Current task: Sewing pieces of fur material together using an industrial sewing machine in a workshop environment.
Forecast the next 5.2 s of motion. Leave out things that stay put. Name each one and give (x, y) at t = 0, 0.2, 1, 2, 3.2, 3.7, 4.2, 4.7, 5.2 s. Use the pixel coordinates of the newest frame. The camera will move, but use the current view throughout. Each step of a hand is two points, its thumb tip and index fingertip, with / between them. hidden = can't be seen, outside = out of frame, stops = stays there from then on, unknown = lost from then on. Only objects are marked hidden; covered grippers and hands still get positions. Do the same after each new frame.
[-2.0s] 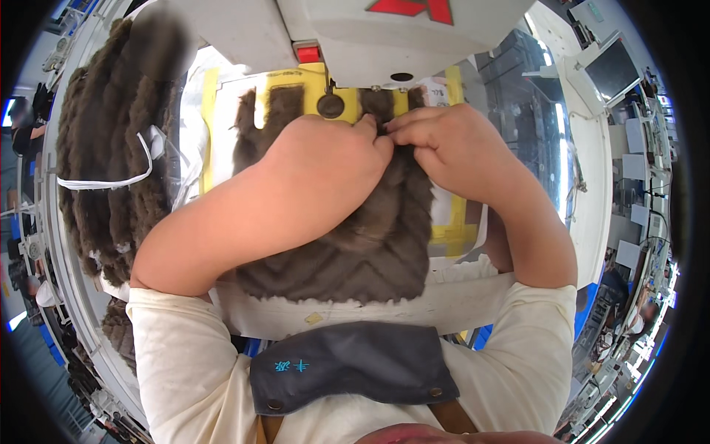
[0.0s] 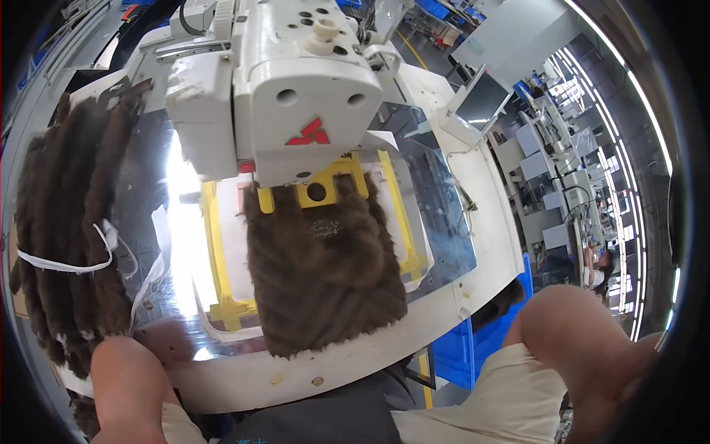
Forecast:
brown fur panel with attached loop handle: (325, 272) (325, 272) (325, 272) (461, 312) (503, 316) (506, 325) hidden hidden hidden
brown chevron fur panel with silver emblem and black tabs: hidden hidden hidden hidden hidden hidden (112, 429) (112, 429) (134, 434)

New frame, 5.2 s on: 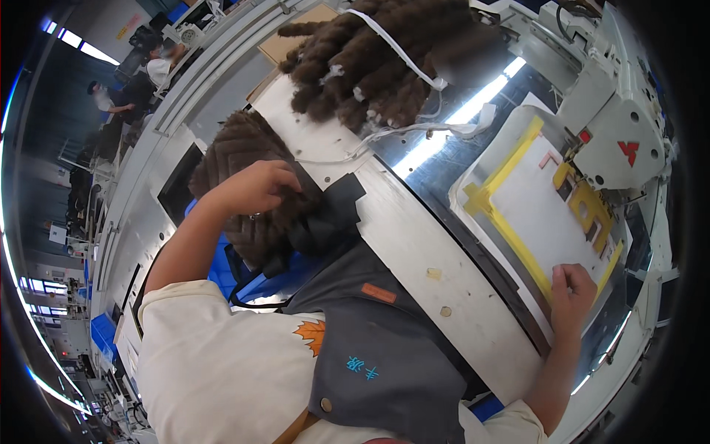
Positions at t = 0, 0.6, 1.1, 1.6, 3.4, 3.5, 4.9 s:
brown chevron fur panel with silver emblem and black tabs: (253, 189) (254, 190) (252, 193) (246, 204) (504, 322) (503, 314) (505, 284)
left hand: (278, 199)/(294, 190) (264, 211)/(284, 202) (254, 214)/(265, 211) (253, 220)/(256, 214) (524, 259)/(539, 246) (525, 255)/(537, 246) (556, 149)/(551, 144)
right hand: (560, 271)/(561, 275) (559, 274)/(560, 279) (559, 272)/(560, 275) (557, 272)/(556, 271) (561, 354)/(578, 325) (559, 342)/(571, 318) (608, 241)/(609, 253)

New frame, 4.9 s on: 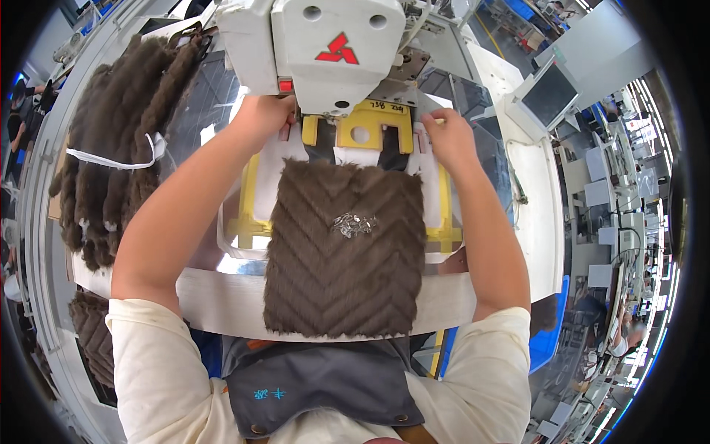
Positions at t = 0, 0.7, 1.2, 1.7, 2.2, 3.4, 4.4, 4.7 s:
brown chevron fur panel with silver emblem and black tabs: (346, 250) (341, 255) (355, 242) (353, 232) (351, 214) stops
left hand: (294, 104)/(290, 103) (287, 206)/(289, 170) (302, 185)/(319, 151) (293, 179)/(298, 155) (283, 150)/(288, 132) (286, 160)/(284, 148) (286, 162)/(285, 135) (287, 160)/(287, 141)
right hand: (417, 125)/(429, 131) (409, 226)/(417, 210) (420, 209)/(424, 188) (421, 192)/(422, 176) (416, 158)/(415, 146) (421, 165)/(416, 147) stops

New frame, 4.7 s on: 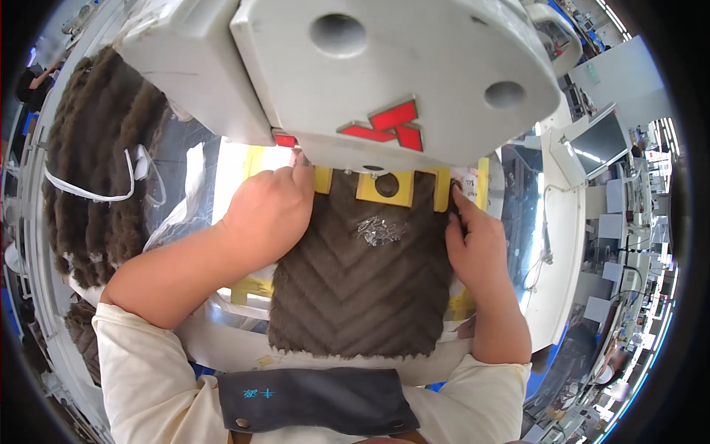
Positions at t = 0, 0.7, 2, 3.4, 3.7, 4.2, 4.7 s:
brown chevron fur panel with silver emblem and black tabs: (364, 266) (371, 246) (360, 284) stops
long brown fur handle strip: hidden hidden (296, 146) (443, 307) (441, 309) (456, 315) (453, 312)
left hand: (296, 194)/(297, 169) (278, 160)/(275, 150) (419, 294)/(409, 236) (350, 289)/(323, 243) (366, 291)/(355, 250) (364, 306)/(353, 285) (363, 298)/(330, 288)
right hand: (455, 220)/(454, 193) (459, 208)/(458, 181) (399, 307)/(415, 265) (409, 294)/(421, 273) (403, 299)/(404, 277) (388, 296)/(397, 288) (382, 290)/(391, 286)

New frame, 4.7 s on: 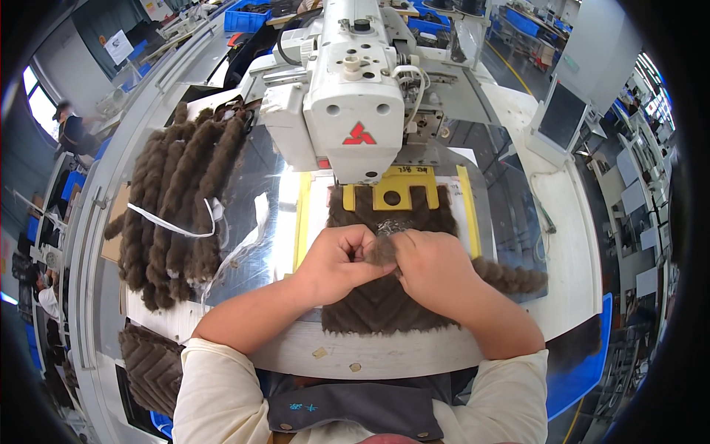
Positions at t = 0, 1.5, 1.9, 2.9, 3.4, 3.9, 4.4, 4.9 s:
long brown fur handle strip: (457, 266) (458, 264) (448, 267) (415, 264) (422, 276) (408, 277) (400, 270) (396, 276)
left hand: (387, 267)/(362, 263) (388, 254)/(370, 260) (382, 275)/(384, 238) (375, 284)/(377, 239) (373, 289)/(390, 267) (399, 260)/(403, 258) (362, 227)/(368, 209) (352, 233)/(369, 212)
right hand: (400, 263)/(405, 255) (404, 267)/(411, 253) (394, 273)/(404, 254) (404, 276)/(398, 252) (399, 298)/(392, 266) (401, 235)/(421, 234) (372, 195)/(377, 187) (370, 196)/(382, 182)

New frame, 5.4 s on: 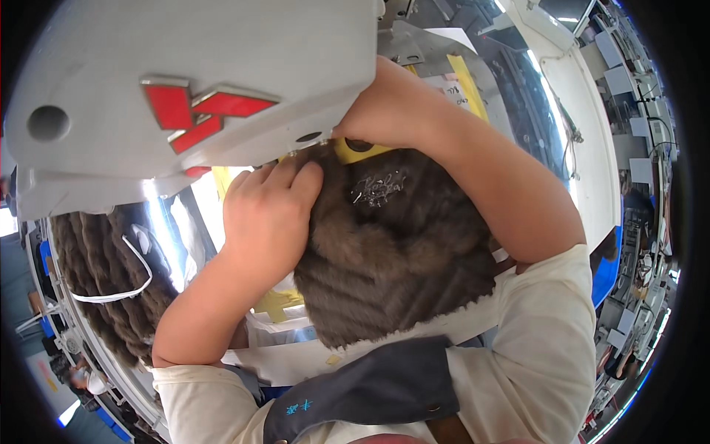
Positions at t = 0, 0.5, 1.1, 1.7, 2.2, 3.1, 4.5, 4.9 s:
brown chevron fur panel with silver emblem and black tabs: (390, 244) (390, 244) (390, 244) (390, 244) (390, 244) (390, 244) (378, 229) (382, 229)
long brown fur handle strip: (372, 246) (379, 250) (381, 240) (384, 246) (399, 249) (404, 246) (366, 220) (363, 224)
left hand: (302, 194)/(308, 176) (304, 192)/(311, 176) (310, 197)/(317, 169) (314, 203)/(319, 173) (338, 238)/(344, 183) (354, 246)/(351, 178) (294, 203)/(293, 139) (270, 187)/(286, 134)
right hand: (324, 129)/(339, 116) (327, 122)/(344, 110) (369, 160)/(336, 150) (366, 153)/(342, 147) (374, 148)/(354, 145) (382, 127)/(360, 128) (369, 172)/(329, 159) (365, 174)/(328, 160)

